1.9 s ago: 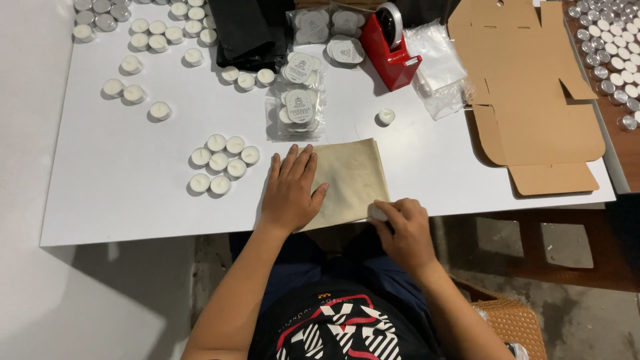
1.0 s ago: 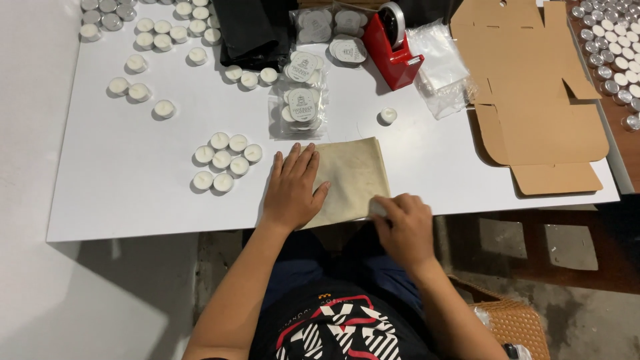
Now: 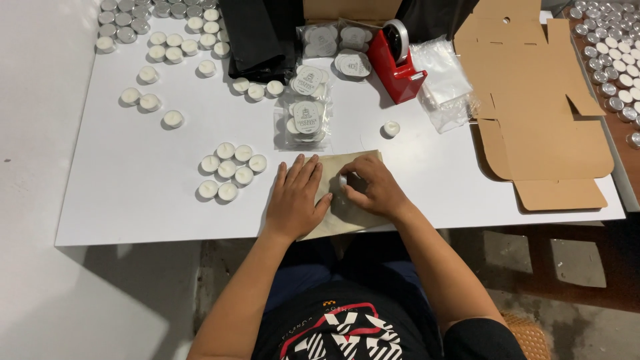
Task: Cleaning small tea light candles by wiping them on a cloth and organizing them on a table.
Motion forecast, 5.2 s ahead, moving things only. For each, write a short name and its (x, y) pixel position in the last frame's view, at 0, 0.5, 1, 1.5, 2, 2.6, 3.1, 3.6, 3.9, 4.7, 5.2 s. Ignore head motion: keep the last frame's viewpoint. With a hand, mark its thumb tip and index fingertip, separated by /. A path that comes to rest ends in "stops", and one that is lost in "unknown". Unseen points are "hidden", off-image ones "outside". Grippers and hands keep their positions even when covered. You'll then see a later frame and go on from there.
left hand: (332, 194)/(321, 166) (333, 195)/(325, 166) (334, 195)/(335, 177) (334, 196)/(335, 176) (335, 196)/(334, 177) (335, 196)/(334, 178) (336, 196)/(333, 181) (332, 202)/(327, 167) (337, 200)/(326, 167) (336, 201)/(326, 167) (336, 201)/(327, 176)
right hand: (342, 188)/(341, 173) (341, 171)/(342, 164) (341, 180)/(342, 159) (338, 185)/(337, 164) (342, 183)/(339, 165) (338, 177)/(337, 160) (341, 179)/(338, 165) (336, 187)/(338, 173) (341, 175)/(338, 165) (334, 184)/(337, 165) (333, 191)/(327, 171)

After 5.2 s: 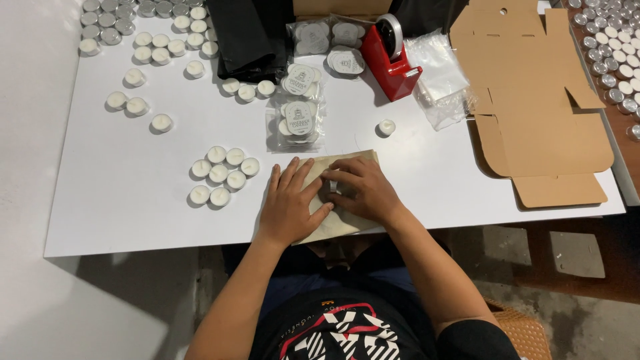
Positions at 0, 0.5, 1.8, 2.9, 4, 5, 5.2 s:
white tea light candle in metal cup: (333, 185) (334, 182) (342, 176) (334, 176) (334, 185) (334, 173) (333, 179)
right hand: (329, 195)/(322, 174) (332, 188)/(331, 174) (340, 185)/(336, 167) (335, 182)/(331, 169) (329, 186)/(330, 176) (335, 183)/(332, 164) (330, 187)/(332, 170)

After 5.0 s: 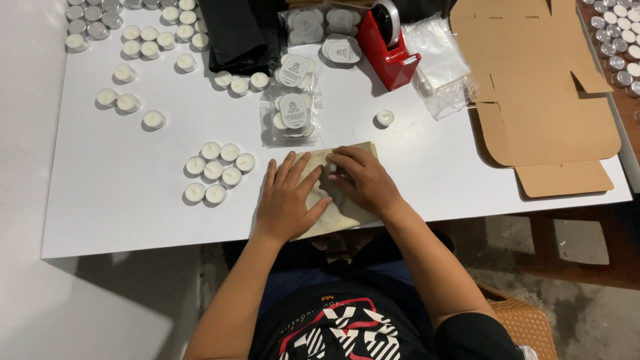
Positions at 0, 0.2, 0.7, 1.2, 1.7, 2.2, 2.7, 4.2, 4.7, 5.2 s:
white tea light candle in metal cup: (332, 167) (331, 173) (332, 166) (336, 175) (333, 184) (406, 118) (403, 119) stops
white tea light candle in metal cup: (244, 162) (244, 162) (244, 162) (244, 162) (244, 162) (244, 162) (244, 162) (249, 164) (327, 186) (332, 200)
left hand: (331, 199)/(321, 169) (330, 200)/(321, 168) (331, 198)/(320, 169) (327, 200)/(320, 172) (327, 200)/(322, 168) (332, 200)/(322, 170) (332, 201)/(323, 170) (251, 170)/(257, 151) (330, 211)/(322, 164) (334, 223)/(318, 164)
right hand: (333, 177)/(329, 158) (328, 181)/(330, 163) (331, 177)/(331, 156) (327, 184)/(327, 153) (328, 193)/(325, 173) (405, 128)/(412, 112) (400, 129)/(411, 108) (318, 209)/(327, 167) (335, 206)/(343, 164) (326, 208)/(324, 191)

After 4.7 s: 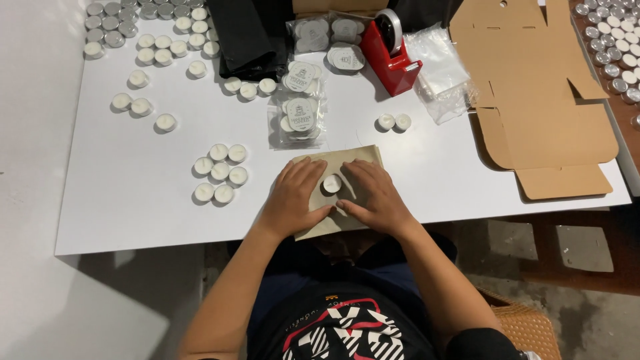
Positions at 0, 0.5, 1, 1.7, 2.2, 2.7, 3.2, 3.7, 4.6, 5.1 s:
white tea light candle in metal cup: (331, 184) (336, 199) (339, 174) (326, 196) (351, 152) (323, 189) (321, 182) (349, 157) (384, 204) (356, 221)
left hand: (334, 210)/(325, 163) (337, 221)/(322, 164) (340, 226)/(321, 162) (331, 225)/(320, 161) (339, 228)/(319, 160) (329, 224)/(318, 159) (331, 226)/(316, 157) (339, 229)/(315, 158) stops
right hand: (338, 205)/(346, 164) (329, 207)/(328, 190) (340, 183)/(335, 166) (326, 202)/(319, 188) (351, 160)/(349, 146) (325, 196)/(317, 180) (319, 189)/(313, 178) (350, 165)/(345, 151) (377, 208)/(383, 196) (351, 230)/(355, 215)

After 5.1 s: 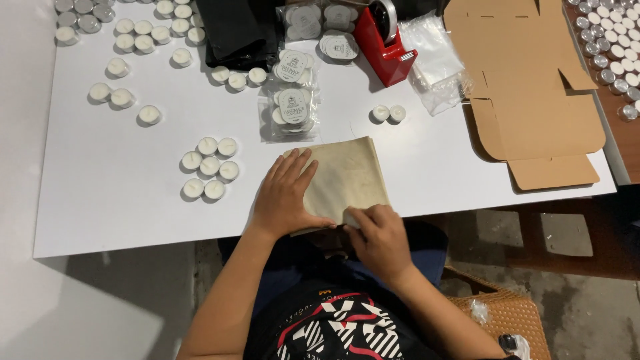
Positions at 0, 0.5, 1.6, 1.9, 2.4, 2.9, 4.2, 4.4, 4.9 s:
white tea light candle in metal cup: (351, 217) (329, 222) (367, 147) (334, 165) (331, 176) (330, 164) (326, 169) (328, 172) (323, 168)
left hand: (337, 226)/(316, 163) (318, 186)/(316, 162) (340, 221)/(319, 162) stops
right hand: (345, 225)/(349, 210) (326, 231)/(325, 214) (369, 155)/(366, 141) (337, 172)/(332, 154) (327, 181)/(330, 168) (330, 179)/(328, 155) (324, 177)/(323, 158) stops

